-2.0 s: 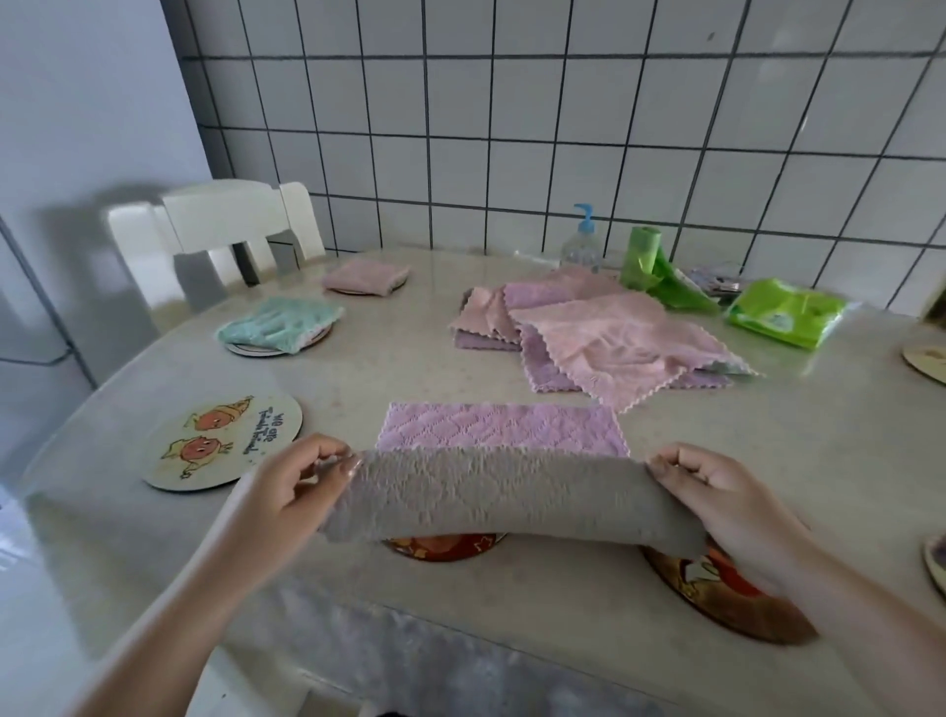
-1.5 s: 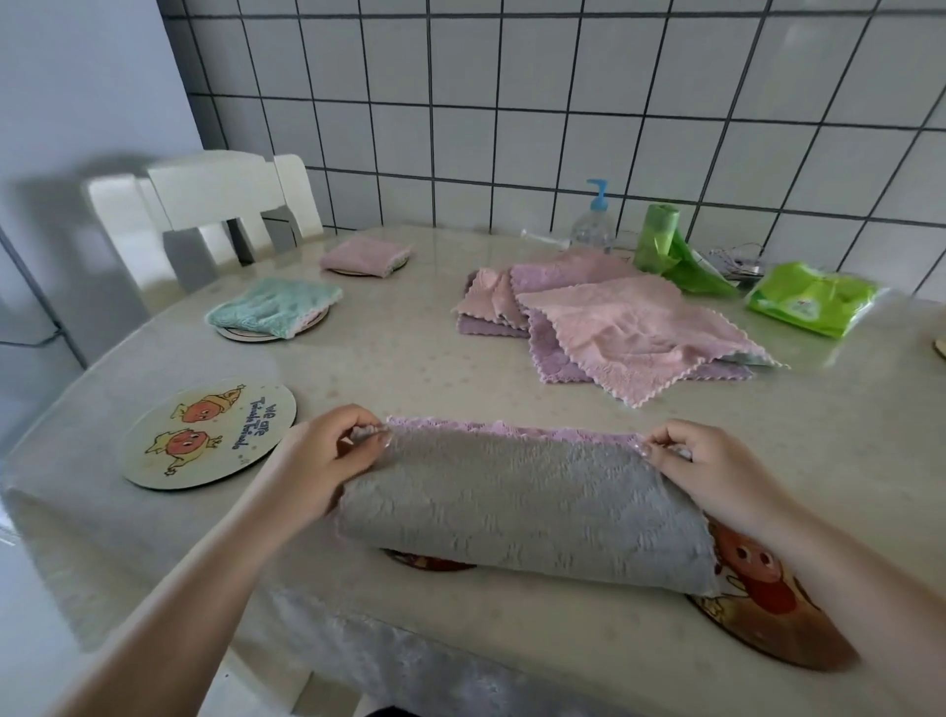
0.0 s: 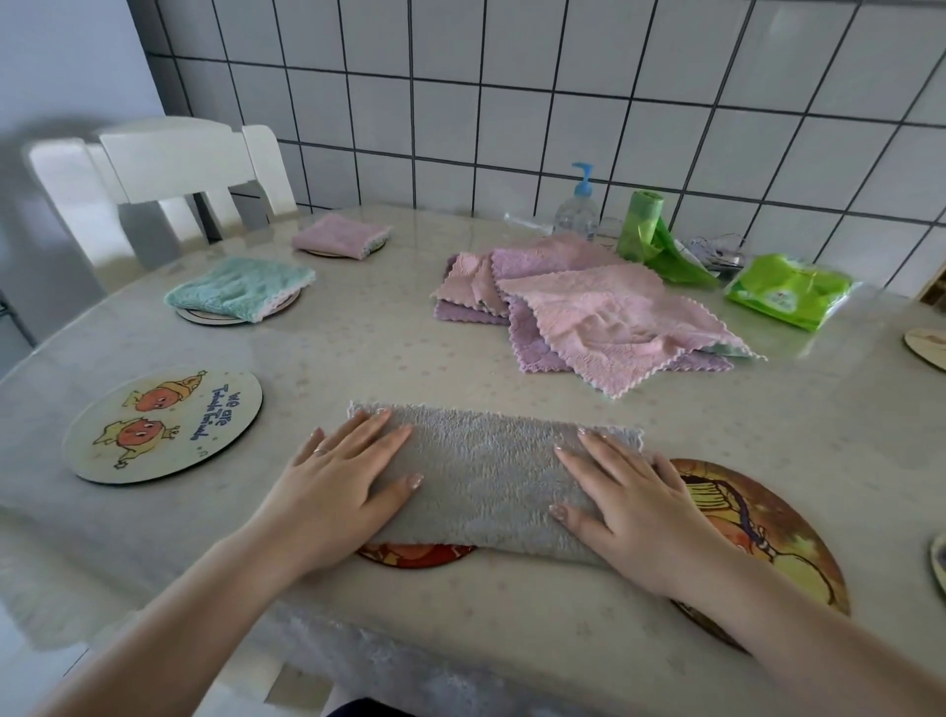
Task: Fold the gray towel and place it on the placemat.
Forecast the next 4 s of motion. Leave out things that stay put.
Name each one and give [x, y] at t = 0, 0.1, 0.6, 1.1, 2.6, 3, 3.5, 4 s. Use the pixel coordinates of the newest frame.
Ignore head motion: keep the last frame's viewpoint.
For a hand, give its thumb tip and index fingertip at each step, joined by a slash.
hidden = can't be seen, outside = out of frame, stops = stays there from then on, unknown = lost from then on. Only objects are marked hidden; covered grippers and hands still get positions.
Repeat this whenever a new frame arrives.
gray towel with purple back: [495, 480] [498, 482] [488, 479] [490, 473] [481, 550] [483, 556] [483, 551] [494, 473]
left hand: [412, 477]/[413, 411] [411, 477]/[407, 410] [494, 573]/[503, 551] [465, 531]/[478, 527] [392, 531]/[421, 480] [377, 612]/[413, 581] [387, 641]/[438, 582] [416, 460]/[380, 496]
right hand: [558, 504]/[557, 432] [576, 507]/[573, 434] [499, 416]/[493, 403] [501, 402]/[503, 402] [567, 525]/[532, 470] [590, 607]/[536, 586] [582, 598]/[550, 594] [571, 481]/[564, 503]

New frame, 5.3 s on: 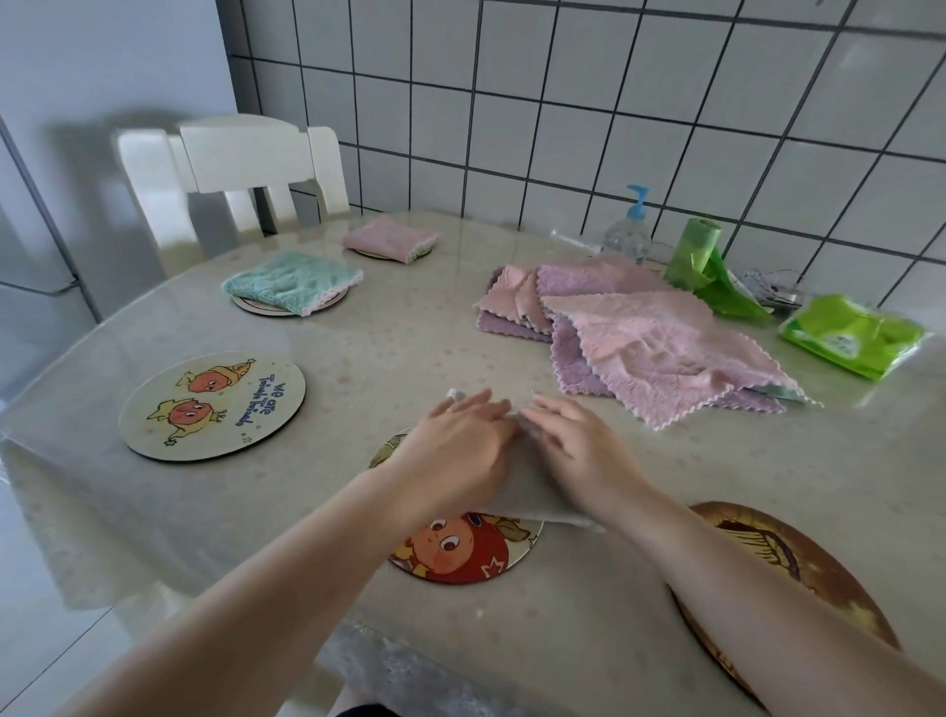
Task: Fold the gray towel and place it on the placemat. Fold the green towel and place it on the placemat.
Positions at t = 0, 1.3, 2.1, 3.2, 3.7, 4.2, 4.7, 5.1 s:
gray towel with purple back: [522, 476] [473, 446] [145, 384] [168, 397] [234, 385] stops
green towel with pink back: [662, 350] [662, 350] [662, 350] [662, 350] [662, 350] [659, 353] [662, 334] [664, 278]
left hand: [503, 434]/[528, 411] [417, 430]/[443, 379] [145, 367]/[197, 332] [281, 373]/[296, 340] [579, 394]/[588, 372] [616, 422]/[623, 395] [623, 367]/[617, 352] [632, 242]/[654, 200]
right hand: [532, 423]/[515, 395] [542, 450]/[530, 406] [272, 398]/[272, 370] [304, 392]/[333, 340] [592, 420]/[601, 384] [636, 437]/[631, 404] [695, 384]/[691, 337] [804, 263]/[832, 195]

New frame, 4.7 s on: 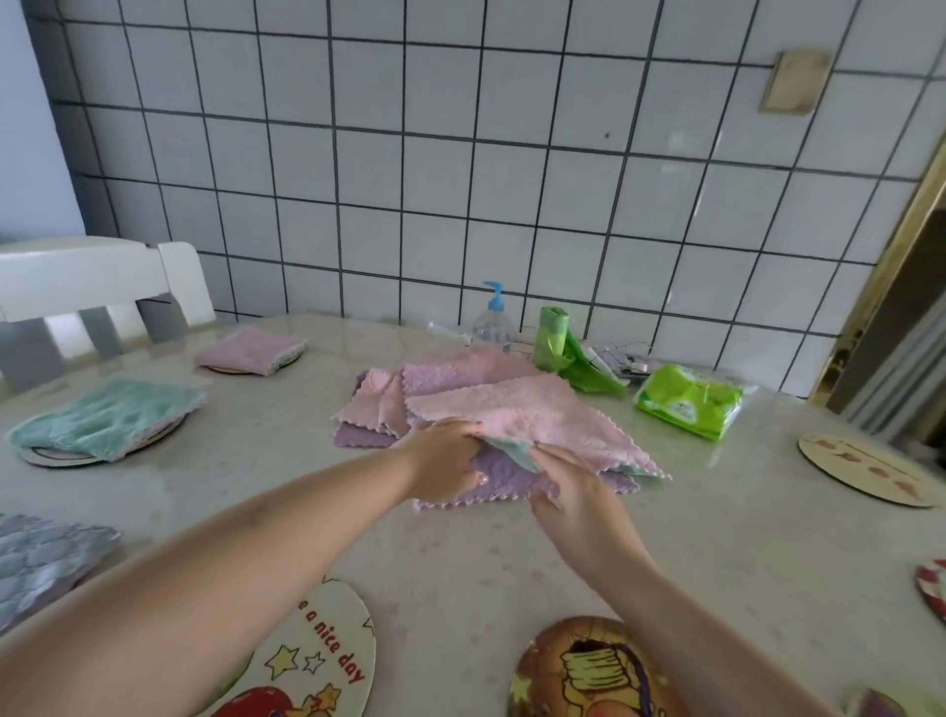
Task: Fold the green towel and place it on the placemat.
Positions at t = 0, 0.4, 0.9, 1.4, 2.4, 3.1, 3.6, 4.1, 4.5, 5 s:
green towel with pink back: [532, 418] [520, 368] [460, 372] [383, 398] [370, 633] [376, 621] [374, 623] [357, 628] [359, 630] [349, 643]
left hand: [477, 470]/[476, 451] [452, 353]/[467, 311] [305, 256]/[331, 255] [155, 356]/[139, 337] [151, 652]/[133, 646] [189, 592]/[180, 575] [209, 586]/[221, 526] [250, 710]/[278, 580] outside/[225, 654] outside
right hand: [533, 487]/[527, 436] [586, 369]/[596, 307] [554, 287]/[574, 206] [531, 338]/[526, 312] [448, 580]/[457, 602] [449, 554]/[457, 559] [433, 542]/[430, 499] [334, 669]/[355, 563] [369, 657]/[406, 556] [310, 569]/[312, 560]

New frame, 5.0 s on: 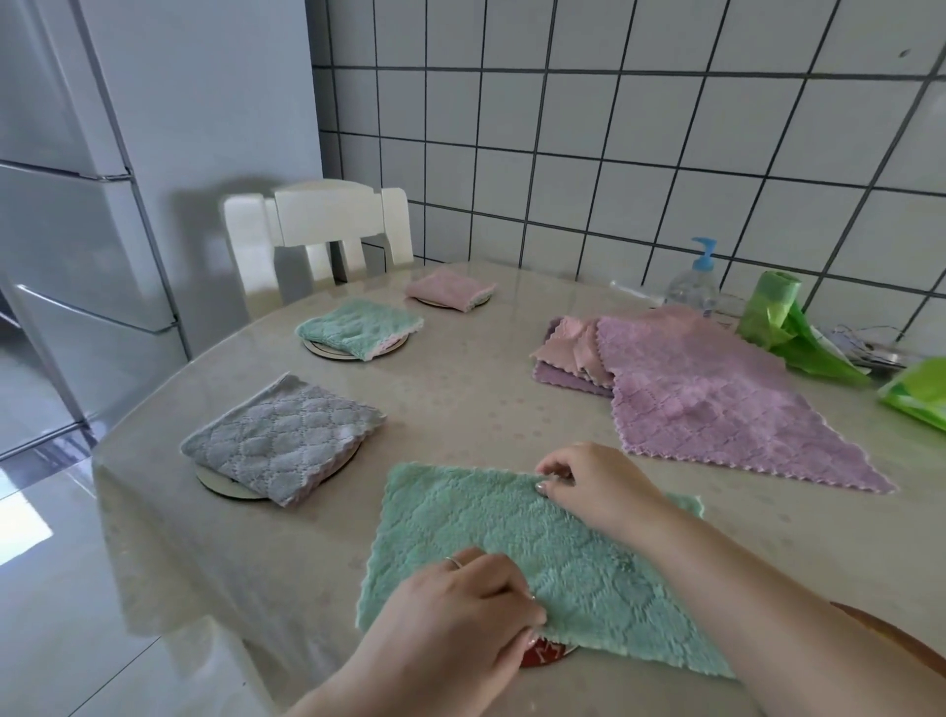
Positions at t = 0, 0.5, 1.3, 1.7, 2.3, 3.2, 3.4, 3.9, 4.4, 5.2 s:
green towel with pink back: [532, 559] [547, 565] [596, 659] [574, 696] outside [552, 515] [547, 506] [554, 516] [540, 519] [554, 521]
left hand: [535, 640]/[544, 640] [531, 626]/[539, 635] [492, 581]/[504, 491] [488, 562]/[489, 485] [445, 692]/[494, 654] [495, 496]/[468, 398] [500, 486]/[447, 375] [521, 478]/[526, 436] [533, 509]/[512, 443] [491, 507]/[502, 463]
right hand: [537, 479]/[532, 473] [552, 471]/[553, 477] [619, 550]/[581, 491] [626, 573]/[607, 511] outside/[619, 669] [608, 500]/[626, 517] [601, 495]/[607, 492] [585, 475]/[588, 432] [558, 509]/[578, 458] [594, 537]/[591, 487]

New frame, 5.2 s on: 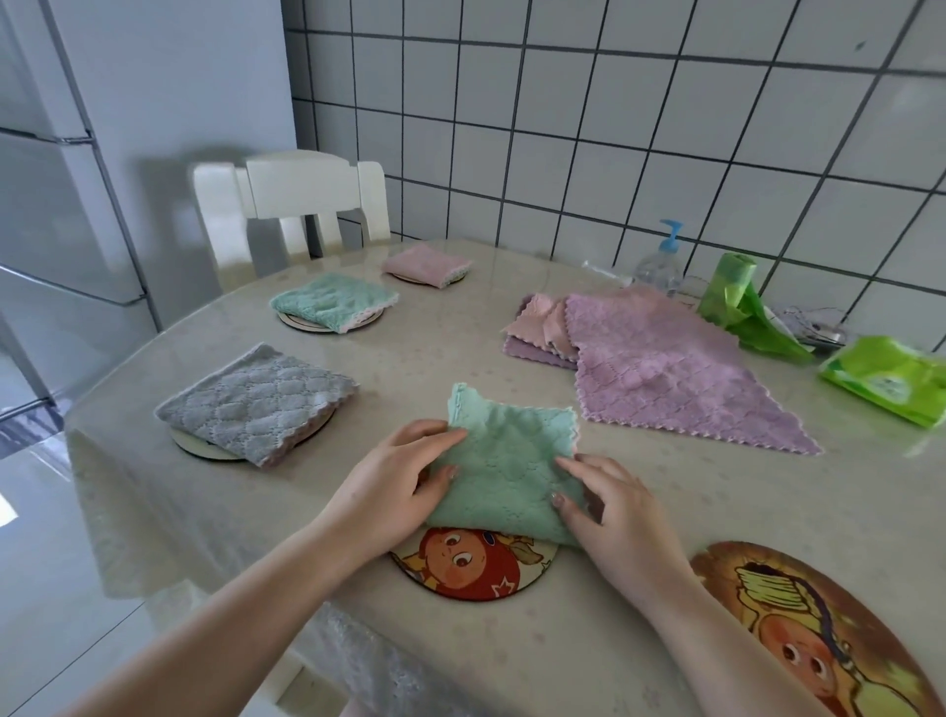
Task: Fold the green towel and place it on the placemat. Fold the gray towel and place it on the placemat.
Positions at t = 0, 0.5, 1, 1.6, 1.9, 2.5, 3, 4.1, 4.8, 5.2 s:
green towel with pink back: [506, 466] [474, 526] [442, 552] [502, 536] [550, 537] [578, 553] stops
gray towel with purple back: [668, 373] [668, 373] [668, 373] [668, 373] [668, 373] [677, 371] [674, 355] [845, 73] [801, 301] [883, 445]
pink towel with green back: hidden hidden hidden hidden hidden hidden hidden [803, 253] [670, 412] [670, 412]
left hand: [457, 465]/[469, 426] [435, 437]/[460, 409] [419, 467]/[446, 444] [504, 517]/[483, 434] [537, 496]/[520, 426] [646, 458]/[621, 409] [626, 418]/[614, 382] [718, 27]/[747, 9] [755, 96]/[757, 93] [714, 302]/[731, 294]
right hand: [550, 491]/[550, 448] [562, 497]/[546, 466] [551, 532]/[529, 504] [503, 557]/[509, 468] [548, 518]/[561, 452] [717, 448]/[736, 430] [749, 452]/[753, 417] outside outside outside

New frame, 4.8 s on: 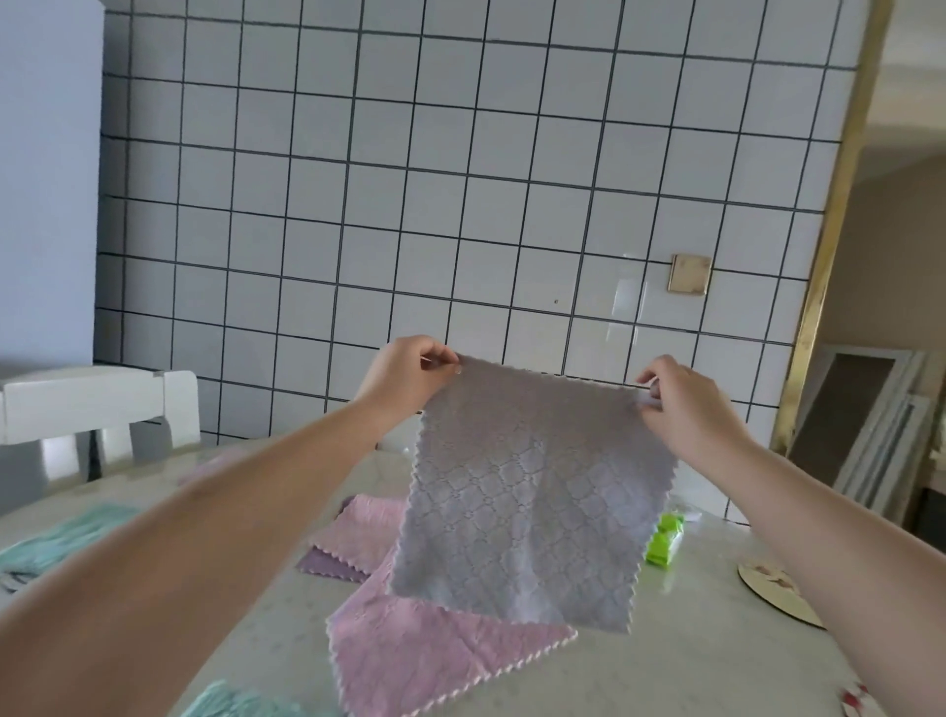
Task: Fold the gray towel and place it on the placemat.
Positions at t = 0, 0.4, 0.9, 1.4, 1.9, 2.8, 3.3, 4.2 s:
gray towel with purple back: [529, 495] [572, 649] outside outside outside outside outside outside
left hand: [457, 366]/[457, 365] [428, 533]/[432, 530] outside outside outside/[415, 687] outside outside outside
right hand: [642, 398]/[640, 385] [723, 576]/[722, 589] outside outside outside outside outside outside/[567, 702]

